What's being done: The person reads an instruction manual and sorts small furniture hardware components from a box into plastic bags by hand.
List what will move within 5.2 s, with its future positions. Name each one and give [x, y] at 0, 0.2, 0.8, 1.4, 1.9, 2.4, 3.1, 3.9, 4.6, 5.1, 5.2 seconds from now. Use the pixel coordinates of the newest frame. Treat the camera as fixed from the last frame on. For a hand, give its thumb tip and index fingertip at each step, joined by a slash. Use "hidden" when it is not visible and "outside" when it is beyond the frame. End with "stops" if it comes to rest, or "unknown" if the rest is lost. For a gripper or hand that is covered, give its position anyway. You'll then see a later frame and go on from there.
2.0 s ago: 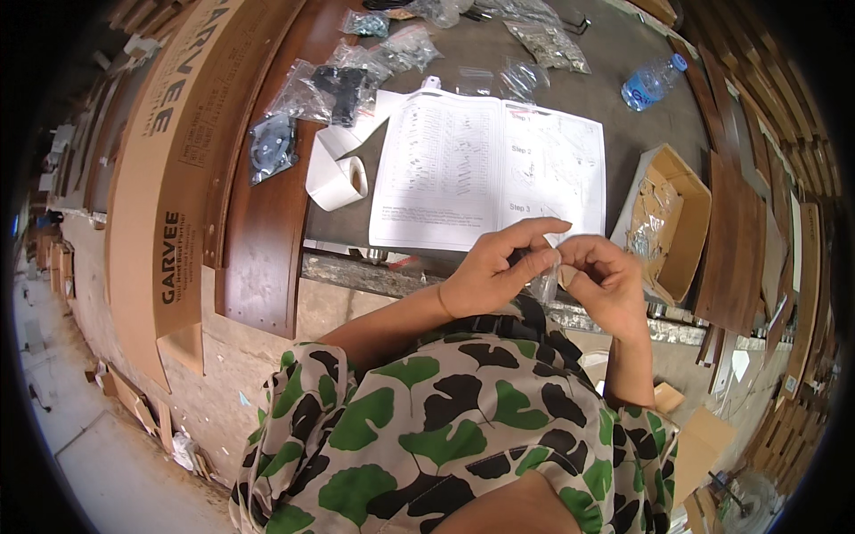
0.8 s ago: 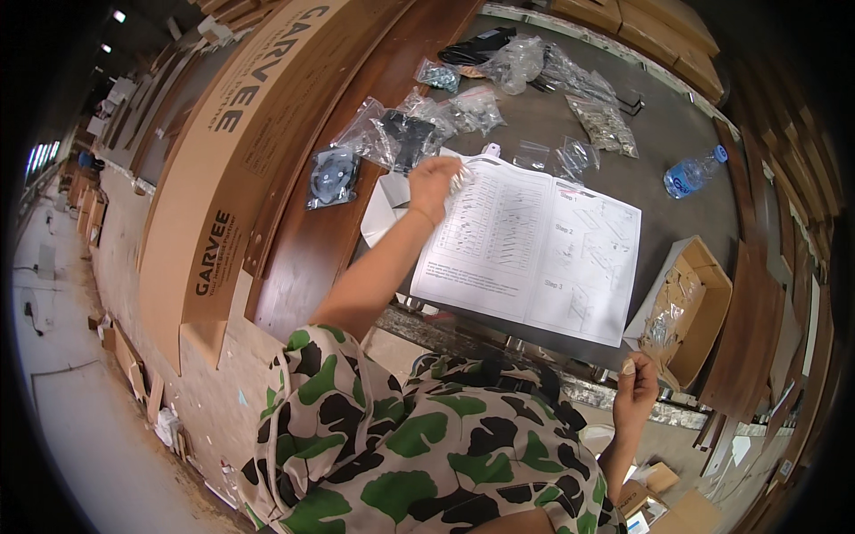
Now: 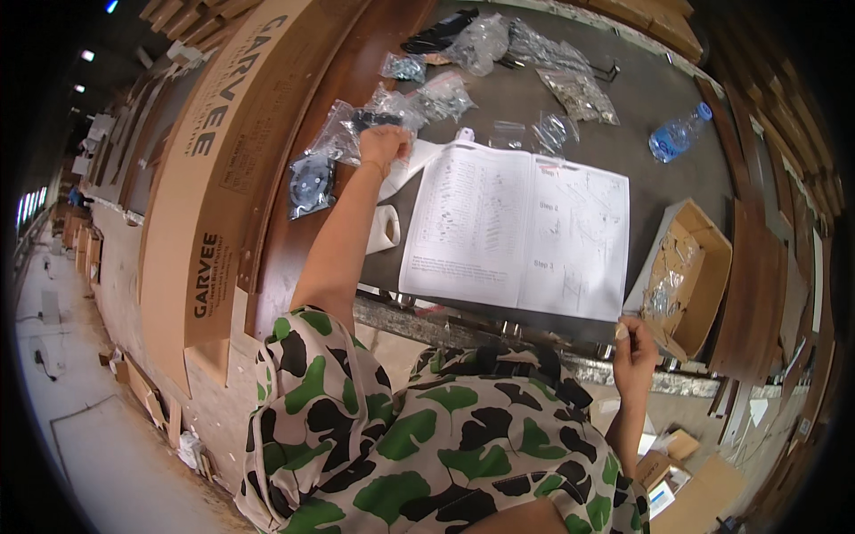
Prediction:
small clear bag of hardware: [405, 131] [429, 119] [415, 124] [408, 126] hidden hidden hidden hidden hidden hidden hidden
left hand: [407, 132]/[405, 131] [417, 114]/[419, 118] [409, 125]/[400, 132] [493, 264]/[491, 248] [503, 264]/[494, 235] [499, 260]/[483, 213] [515, 243]/[488, 212] [498, 221]/[485, 206] [504, 222]/[491, 205] [505, 224]/[484, 203] [506, 225]/[484, 203]
right hand: [621, 327]/[621, 324] [620, 331]/[620, 328] [617, 338]/[616, 333] [617, 360]/[618, 357] [621, 367]/[625, 375] [617, 368]/[618, 368] [693, 341]/[692, 344] [665, 317]/[664, 320] [651, 306]/[651, 305] [586, 297]/[583, 278] [584, 298]/[581, 281]

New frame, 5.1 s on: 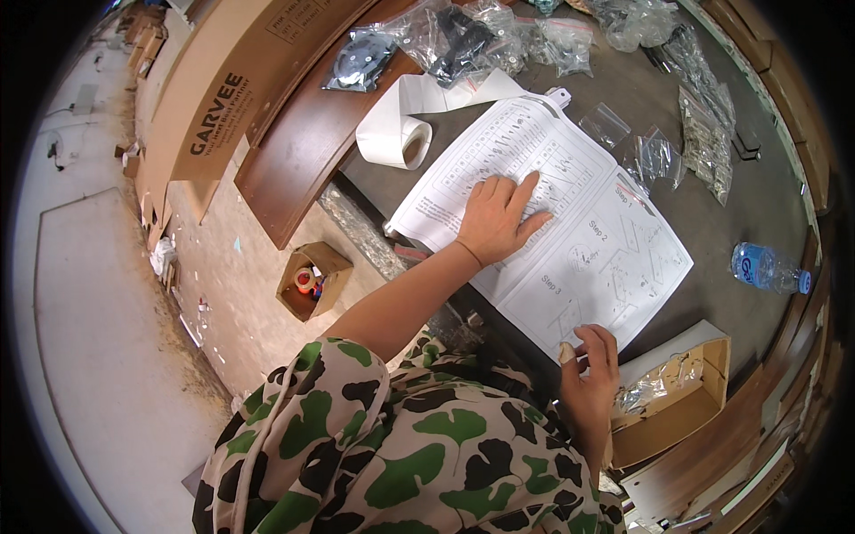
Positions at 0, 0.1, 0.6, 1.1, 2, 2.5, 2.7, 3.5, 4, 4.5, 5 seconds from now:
right hand: [568, 350]/[580, 331] [566, 349]/[575, 331] [560, 357]/[565, 343] [558, 356]/[562, 343] [551, 359]/[556, 347] [553, 363]/[558, 351] [552, 365]/[557, 352] stops

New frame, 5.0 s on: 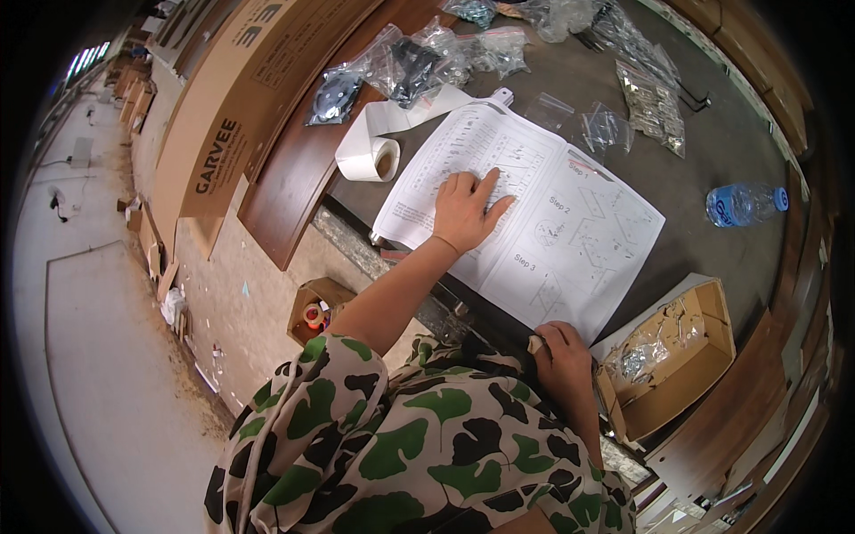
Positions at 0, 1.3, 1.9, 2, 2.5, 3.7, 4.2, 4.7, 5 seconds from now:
left hand: [508, 200]/[497, 174] [505, 197]/[494, 169] [506, 199]/[487, 173] [505, 202]/[487, 177] [502, 198]/[489, 176] [504, 197]/[492, 174] [501, 194]/[488, 171] [495, 192]/[481, 168] [495, 192]/[482, 168]

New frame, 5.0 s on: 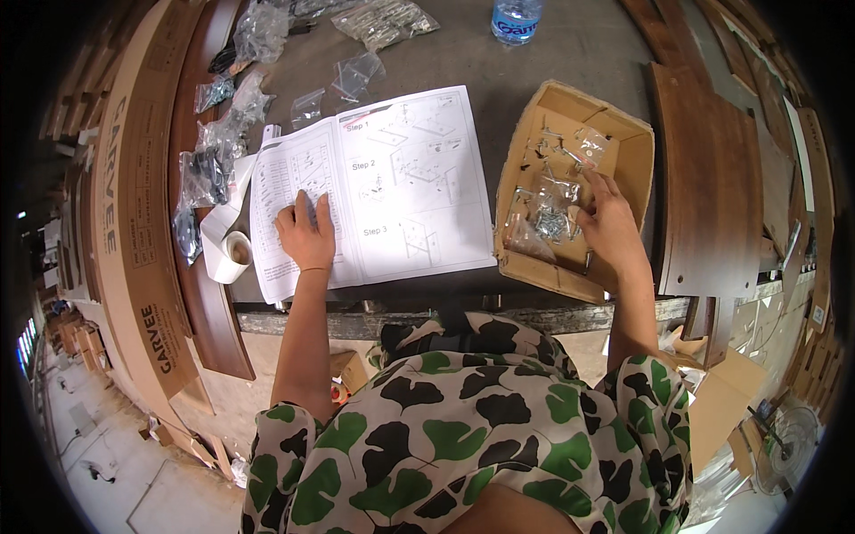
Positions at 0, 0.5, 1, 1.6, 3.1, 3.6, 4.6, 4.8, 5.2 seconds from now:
clear bag of silver screws: [554, 210] [556, 202] [570, 182] stops
left hand: [325, 201]/[304, 193] [326, 202]/[304, 194] [324, 201]/[303, 194] [325, 201]/[304, 194] [330, 197]/[309, 192] [331, 198]/[316, 190] stops
right hand: [587, 208]/[588, 171] [587, 199]/[580, 192] [601, 185]/[604, 164] [572, 226]/[561, 216] [575, 230]/[562, 219] [571, 231]/[558, 220] [561, 238]/[554, 223] stops

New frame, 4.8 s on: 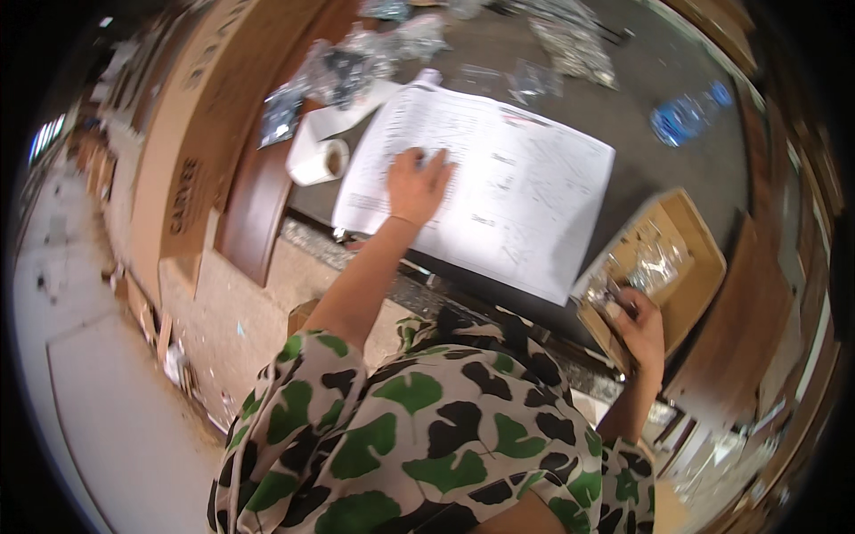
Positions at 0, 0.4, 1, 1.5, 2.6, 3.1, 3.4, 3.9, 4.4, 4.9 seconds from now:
clear zip bag with small metal pieces: [605, 294] [602, 292] [626, 292] [628, 330] [615, 324] [620, 319] [619, 319] [618, 320] [619, 314] [624, 303]
left hand: [449, 169]/[443, 155] [448, 167]/[442, 153] [447, 166]/[424, 149] [449, 178]/[433, 159] [444, 177]/[435, 164] [440, 178]/[421, 175] [441, 174]/[424, 161] [443, 177]/[429, 162] [438, 175]/[424, 159] [435, 174]/[421, 157]
right hand: [614, 309]/[619, 295] [614, 311]/[620, 296] [642, 308]/[640, 297] [636, 348]/[637, 343] [625, 340]/[626, 332] [628, 337]/[628, 334] [627, 339]/[627, 334] [627, 341]/[628, 334] [630, 336]/[627, 330] [634, 328]/[637, 317]

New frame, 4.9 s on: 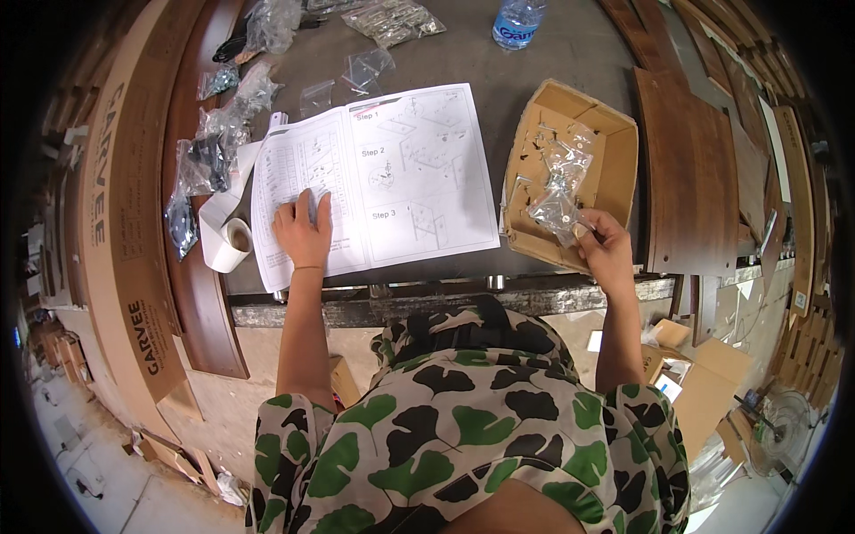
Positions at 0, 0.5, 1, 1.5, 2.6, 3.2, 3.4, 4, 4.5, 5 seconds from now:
clear zip bag with small metal pieces: [557, 212] [560, 205] [484, 222] [462, 264] [445, 259] [449, 258] [448, 258] [448, 254] [467, 272] [469, 265]
left hand: [327, 200]/[308, 193] [331, 200]/[314, 193] [461, 234]/[469, 224] [460, 264]/[455, 255] [433, 235]/[447, 241] [443, 237]/[454, 245] [452, 246]/[457, 247] [451, 246]/[443, 239] [461, 259]/[460, 261] [453, 262]/[449, 263]
right hand: [579, 230]/[576, 218] [581, 217]/[578, 206] [517, 231]/[511, 219] [476, 245]/[472, 232] [472, 236]/[467, 237] [475, 237]/[471, 239] [475, 248]/[473, 249] [475, 258]/[474, 255] [470, 259]/[468, 252] [475, 247]/[477, 248]

